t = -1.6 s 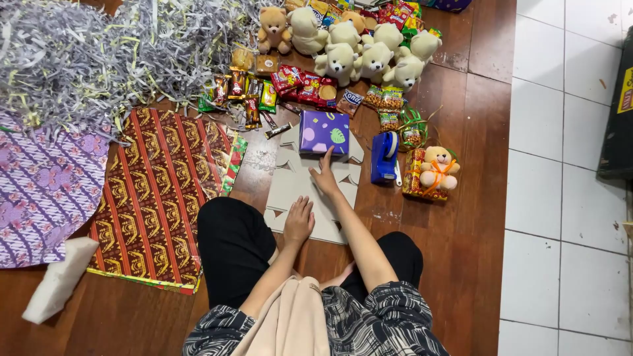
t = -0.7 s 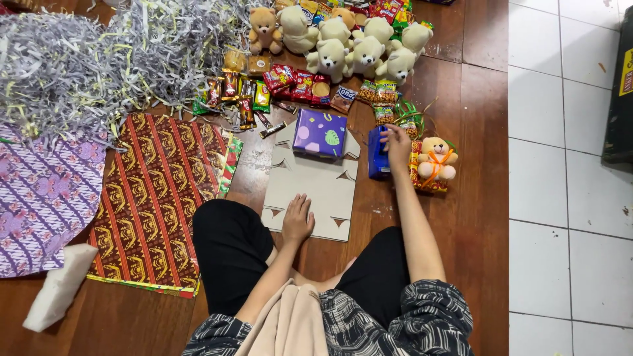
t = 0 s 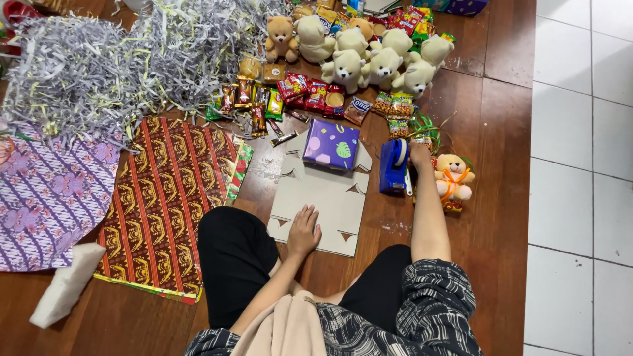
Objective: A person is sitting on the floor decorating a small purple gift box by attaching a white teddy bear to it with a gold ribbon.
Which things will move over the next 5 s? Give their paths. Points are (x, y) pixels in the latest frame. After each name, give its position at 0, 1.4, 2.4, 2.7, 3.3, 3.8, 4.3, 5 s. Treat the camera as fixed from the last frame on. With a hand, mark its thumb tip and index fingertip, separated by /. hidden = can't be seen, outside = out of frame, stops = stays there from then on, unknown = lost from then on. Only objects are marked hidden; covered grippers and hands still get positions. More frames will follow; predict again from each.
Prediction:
gold ribbon: hidden (368, 200) (320, 220) (343, 213) (341, 211) (344, 237) (331, 202) (323, 202)
left hand: (320, 225)/(319, 211) (315, 227)/(318, 213) (287, 199)/(289, 194) (241, 185)/(247, 178) (280, 203)/(280, 203) (296, 209)/(296, 212) (276, 195)/(277, 200) (243, 182)/(245, 185)
right hand: (411, 139)/(406, 148) (325, 242)/(322, 236) (423, 271)/(423, 266) (490, 259)/(494, 258) (366, 221)/(368, 208) (313, 215)/(293, 219) (394, 209)/(390, 212) (421, 229)/(422, 223)

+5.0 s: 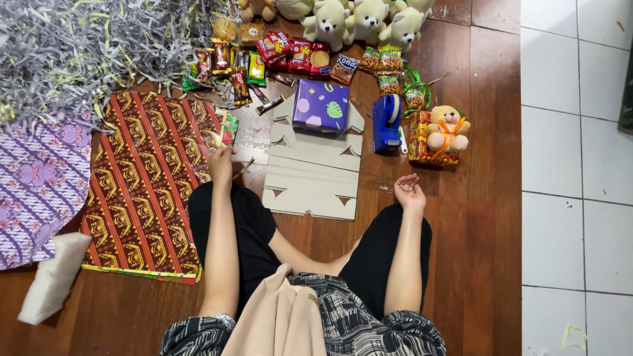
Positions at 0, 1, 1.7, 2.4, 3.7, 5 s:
purple patterned gift box: (321, 106) (321, 106) (321, 106) (321, 106) (326, 163) (323, 164)
gold ribbon: (318, 165) (315, 167) (306, 167) (319, 166) stops
left hand: (234, 151)/(235, 155) (242, 153)/(243, 161) (232, 145)/(230, 153) (303, 182)/(297, 163) (295, 174)/(299, 166) (297, 179)/(297, 165)
right hand: (418, 185)/(419, 177) (363, 163)/(368, 156) (339, 175)/(344, 171) (343, 166)/(349, 162) (336, 138)/(333, 132) (326, 194)/(327, 163)

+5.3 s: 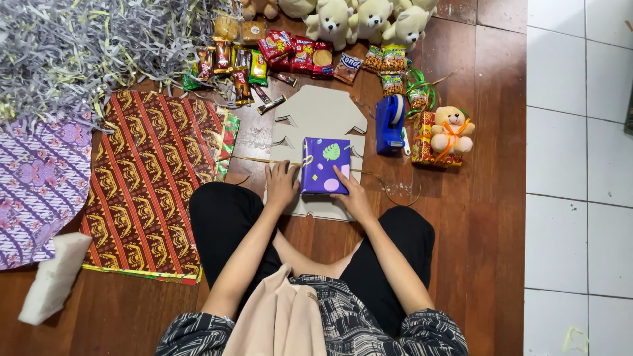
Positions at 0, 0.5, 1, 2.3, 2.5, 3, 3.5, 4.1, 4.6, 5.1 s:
left hand: (298, 181)/(298, 167) (297, 180)/(299, 166) (297, 180)/(299, 166) (316, 181)/(311, 155) (315, 181)/(310, 155) (312, 181)/(306, 155) (287, 167)/(288, 158) (283, 163)/(278, 174) (296, 159)/(293, 165) (259, 133)/(256, 133)
right hand: (328, 196)/(331, 165) (326, 195)/(330, 164) (325, 196)/(332, 166) (349, 182)/(346, 174) (348, 183)/(345, 174) (348, 183)/(345, 173) (370, 179)/(374, 175) (369, 183)/(366, 189) (365, 167)/(364, 174) (368, 166)/(366, 172)

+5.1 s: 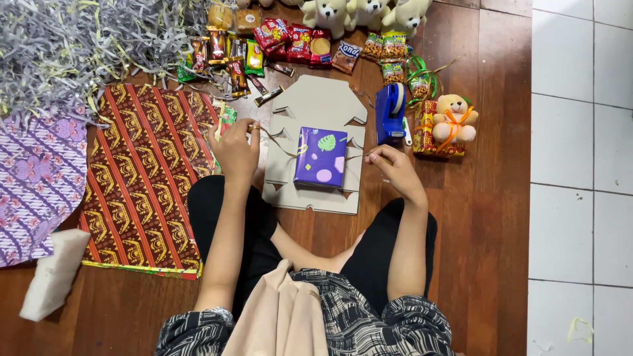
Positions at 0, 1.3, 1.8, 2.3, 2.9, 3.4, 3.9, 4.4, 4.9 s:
gold ribbon: (319, 158) (320, 158) (319, 159) (321, 159) (321, 159) (334, 157) (339, 156) stops
left hand: (257, 125)/(254, 125) (231, 126)/(232, 127) (209, 133)/(205, 131) (240, 152)/(219, 124) (287, 150)/(282, 148) (341, 158)/(341, 153) (347, 157)/(346, 155) (344, 150)/(343, 146) (347, 150)/(344, 147)
right hand: (369, 156)/(367, 163) (396, 141)/(384, 151) (404, 143)/(396, 156) (420, 144)/(415, 155) (396, 138)/(395, 149) (357, 143)/(359, 155) (349, 145)/(356, 158) (347, 144)/(353, 153) (346, 145)/(354, 152)

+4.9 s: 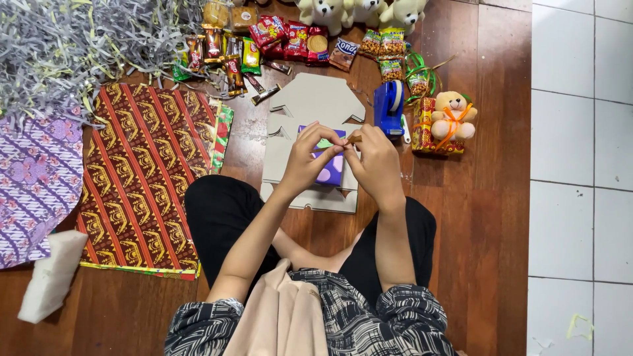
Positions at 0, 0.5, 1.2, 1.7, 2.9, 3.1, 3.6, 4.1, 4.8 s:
gold ribbon: (335, 149) (327, 153) (316, 156) stops
white teddy bear: (402, 12) (402, 12) (402, 12) (402, 12) outside outside outside outside (327, 153)
left hand: (344, 146)/(341, 143) (327, 138)/(324, 133) (206, 141)/(194, 133) (265, 141)/(262, 129) (295, 141)/(292, 119) (295, 141)/(292, 119) (296, 145)/(293, 122) (299, 147)/(296, 123) (295, 148)/(299, 133)
right hand: (343, 141)/(351, 149) (354, 140)/(358, 149) (443, 185)/(445, 191) (404, 165)/(407, 176) (401, 9)/outside (407, 9)/(416, 7) (412, 6)/(419, 10) (410, 17)/(436, 9) (357, 152)/(341, 161)

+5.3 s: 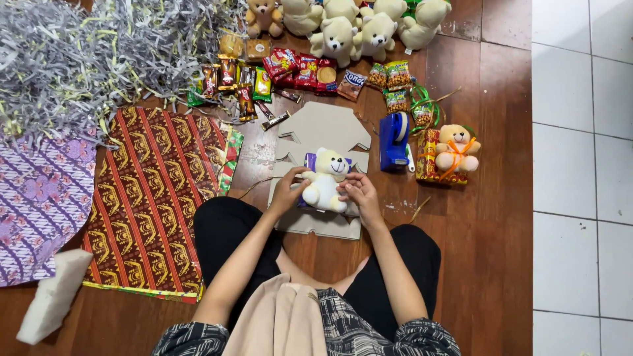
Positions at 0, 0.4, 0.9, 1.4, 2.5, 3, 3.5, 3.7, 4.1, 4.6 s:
left hand: (309, 181)/(308, 168) (305, 177)/(304, 164) (312, 189)/(308, 180) (310, 188)/(311, 177) (308, 182)/(303, 162) (285, 179)/(273, 187) (275, 177)/(258, 167) (276, 175)/(262, 171) (287, 169)/(280, 152) (309, 182)/(316, 174)
right hand: (347, 185)/(348, 174) (334, 199)/(337, 188) (334, 198)/(344, 184) (370, 204)/(375, 203) (350, 194)/(343, 192) (331, 195)/(326, 195) stops

